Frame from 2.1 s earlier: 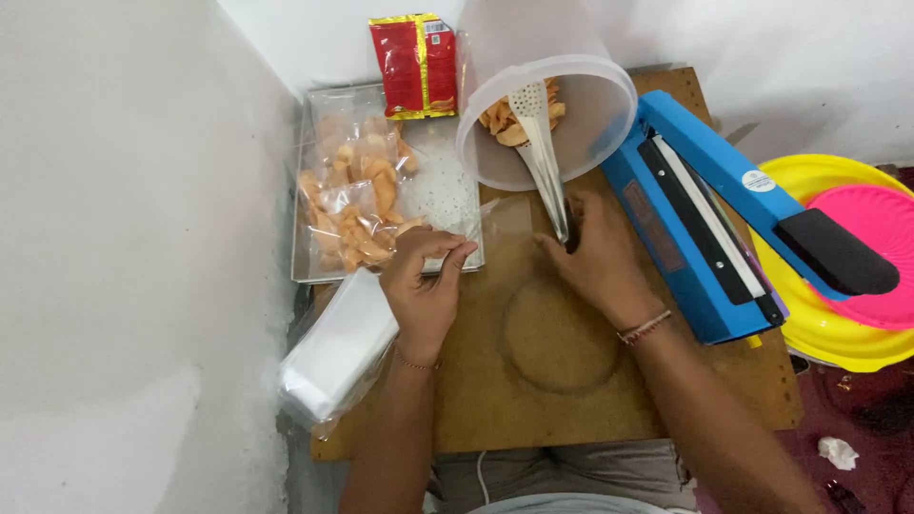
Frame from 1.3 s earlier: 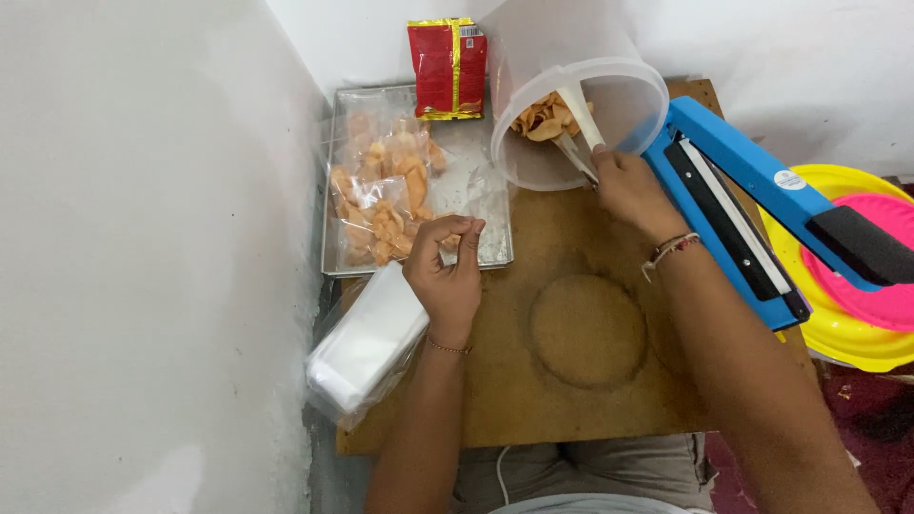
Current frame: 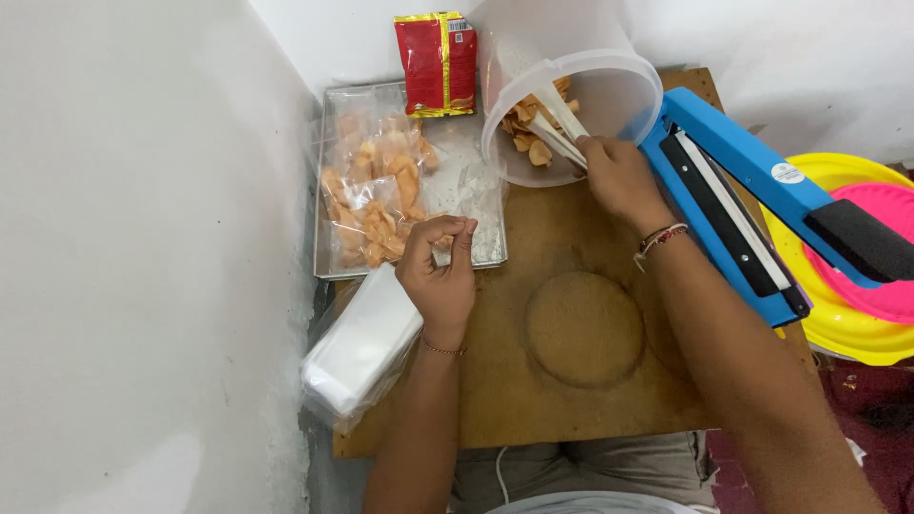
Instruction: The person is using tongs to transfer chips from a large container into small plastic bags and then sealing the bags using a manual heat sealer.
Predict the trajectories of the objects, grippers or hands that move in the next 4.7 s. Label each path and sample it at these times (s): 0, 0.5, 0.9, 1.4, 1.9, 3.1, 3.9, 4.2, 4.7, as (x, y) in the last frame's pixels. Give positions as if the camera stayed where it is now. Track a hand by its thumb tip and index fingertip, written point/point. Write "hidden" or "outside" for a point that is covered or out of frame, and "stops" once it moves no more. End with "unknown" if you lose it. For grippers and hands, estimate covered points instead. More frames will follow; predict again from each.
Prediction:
metal tongs: (561, 121) (577, 132) (585, 148) (604, 161) (612, 164) (715, 261) (675, 292) (668, 287) (635, 282)
small clear plastic bag: (470, 203) (473, 205) (474, 204) (477, 208) (474, 208) (523, 246) (552, 296) (577, 302) (573, 307)
scoop of orange chips: hidden hidden hidden (543, 150) (550, 147) (599, 261) (585, 299) (592, 300) (563, 303)
left hand: (470, 220)/(461, 230) (475, 219)/(463, 227) (472, 218)/(456, 223) (474, 217)/(462, 220) (472, 217)/(460, 218) (500, 243)/(500, 243) (536, 280)/(545, 276) (557, 291)/(560, 255) (574, 326)/(577, 273)
right hand: (585, 134)/(575, 168) (596, 144)/(590, 157) (616, 176)/(603, 196) (633, 196)/(633, 199) (635, 190)/(611, 196) (814, 281)/(739, 302) (784, 310)/(763, 353) (775, 294)/(783, 359) (713, 283)/(766, 332)

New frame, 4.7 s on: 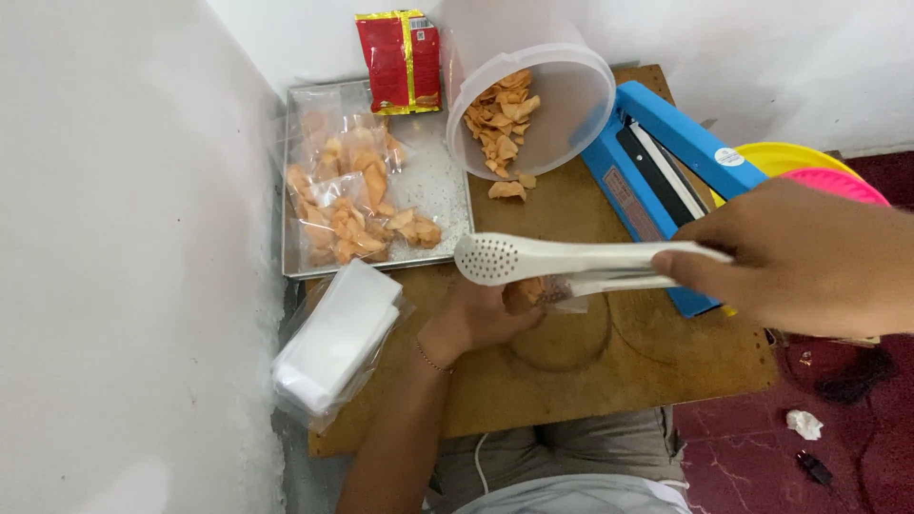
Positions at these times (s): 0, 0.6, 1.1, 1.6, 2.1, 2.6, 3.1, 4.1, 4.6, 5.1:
metal tongs: (593, 264) (646, 225) (594, 240) (563, 209) (576, 204) (584, 189) (579, 242) (564, 250) (576, 248) (561, 196)
small clear plastic bag: (540, 294) (497, 252) (427, 227) stops
scoop of orange chips: (530, 291) (480, 265) (423, 236) (419, 233) (424, 236) stops
left hand: (541, 312)/(542, 261) (511, 265)/(503, 226) (443, 221)/(424, 191) (440, 219)/(414, 190) (449, 224)/(423, 192) stops
right hand: (662, 260)/(711, 304) (753, 234)/(737, 280) (634, 261)/(629, 293) (600, 227)/(594, 248) (622, 239)/(605, 259) (605, 233)/(625, 205) (588, 291)/(618, 258) (578, 281)/(588, 274) (596, 279)/(603, 270) (580, 235)/(605, 206)

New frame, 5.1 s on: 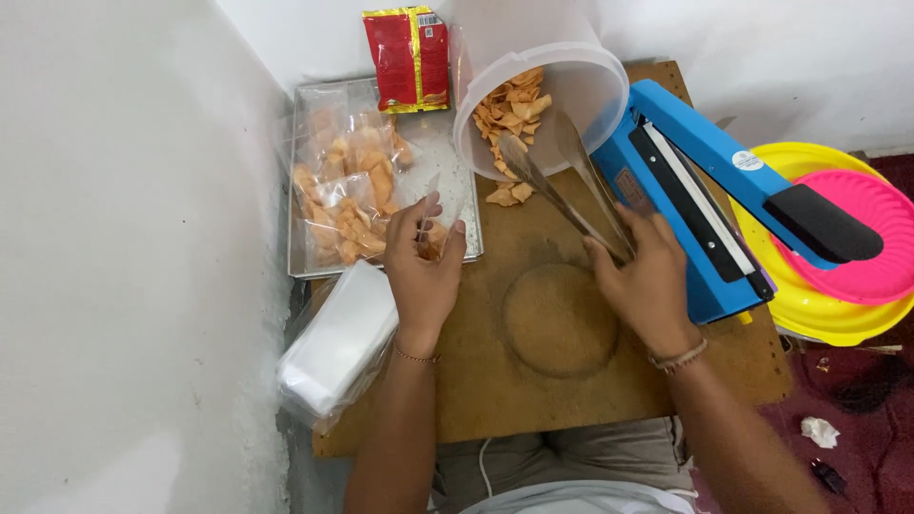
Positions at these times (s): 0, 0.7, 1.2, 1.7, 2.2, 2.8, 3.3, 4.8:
metal tongs: (574, 197) (536, 136) (522, 142) (508, 147) stops
right hand: (593, 238)/(619, 207) (550, 211)/(576, 182) (550, 191)/(554, 185) (530, 199)/(533, 180) (539, 191)/(553, 184) (523, 204)/(519, 190) (535, 189)/(536, 191) (491, 229)/(500, 216)

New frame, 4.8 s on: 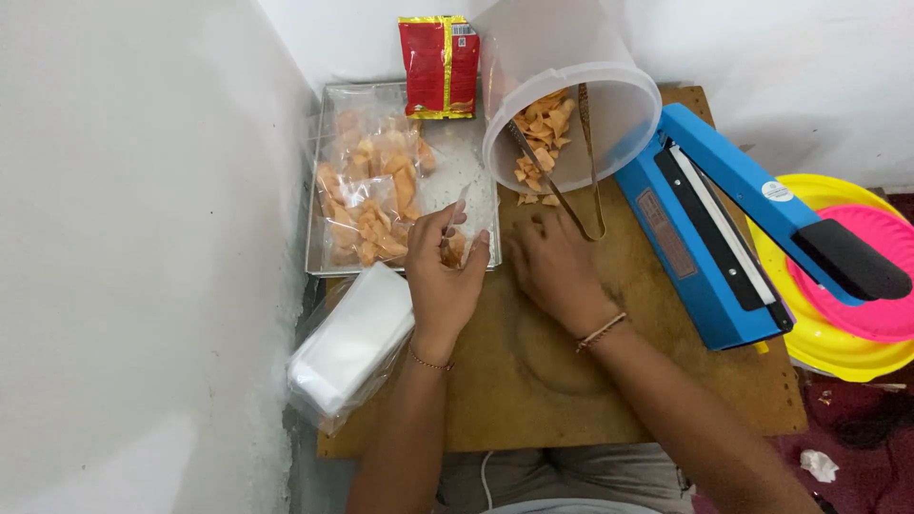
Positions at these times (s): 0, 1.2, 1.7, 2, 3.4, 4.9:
small clear plastic bag: (457, 237) (457, 239) (456, 237) (457, 239) (456, 238) (576, 68)
left hand: (485, 236)/(463, 204) (482, 235)/(462, 204) (483, 236)/(463, 203) (481, 236)/(461, 203) (481, 235)/(461, 203) (607, 86)/(567, 48)
right hand: (509, 240)/(519, 228) (512, 240)/(541, 216) (541, 239)/(532, 225) (544, 241)/(537, 238) (547, 246)/(549, 243) (551, 227)/(562, 216)

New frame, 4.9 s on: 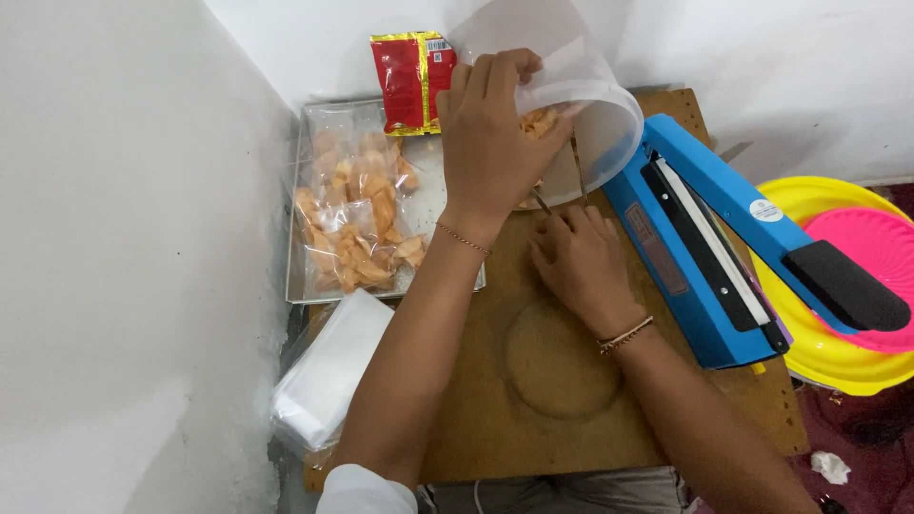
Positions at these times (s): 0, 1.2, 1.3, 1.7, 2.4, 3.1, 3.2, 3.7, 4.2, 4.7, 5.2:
metal tongs: (563, 180) (563, 180) (563, 180) (563, 180) (548, 175) (571, 191) (579, 202) (585, 230) (578, 212) (583, 196) (561, 159)
small clear plastic bag: (546, 89) (548, 74) (553, 77) (548, 96) (438, 250) (443, 263) stops
left hand: (579, 106)/(534, 68) (555, 86)/(539, 59) (558, 92)/(543, 64) (556, 107)/(536, 86) (464, 239)/(438, 226) (466, 251)/(445, 241) (465, 251)/(446, 242) (466, 248)/(444, 235) (466, 250)/(443, 239) (465, 249)/(443, 238) (468, 253)/(448, 231)
right hand: (535, 244)/(546, 233) (518, 256)/(510, 226) (529, 260)/(519, 247) (543, 257)/(527, 255) (542, 187)/(558, 194) (579, 233)/(615, 176) (592, 258)/(618, 196) (602, 288)/(624, 226) (599, 261)/(615, 200) (611, 255)/(625, 189) (588, 201)/(585, 150)

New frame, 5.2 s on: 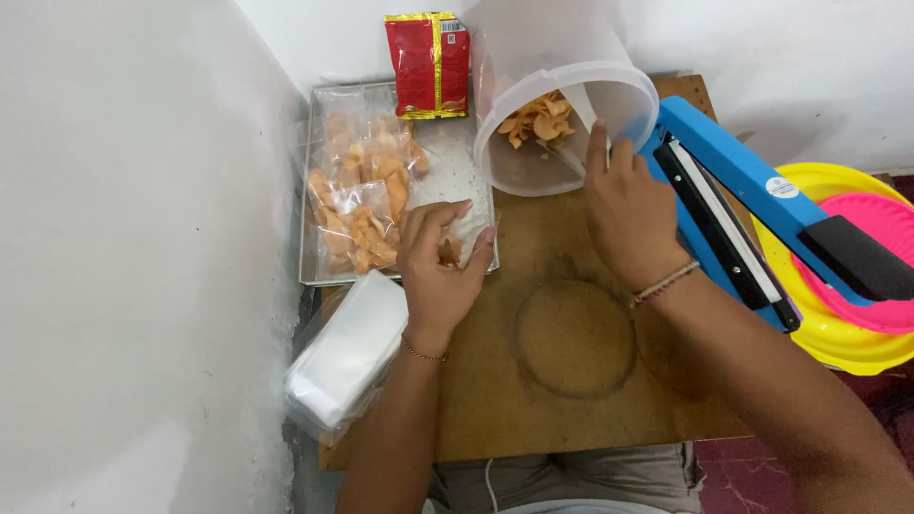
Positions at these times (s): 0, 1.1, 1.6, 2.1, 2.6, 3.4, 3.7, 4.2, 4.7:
metal tongs: (580, 137) (569, 130) (577, 140) (577, 151) (609, 203) (631, 203) (611, 198) (614, 211) (591, 147)
right hand: (605, 180)/(603, 128) (590, 163)/(593, 124) (597, 187)/(598, 144) (599, 193)/(608, 162) (630, 247)/(648, 191) (652, 267)/(669, 197) (639, 255)/(650, 195) (636, 264)/(649, 203) (611, 192)/(616, 137)

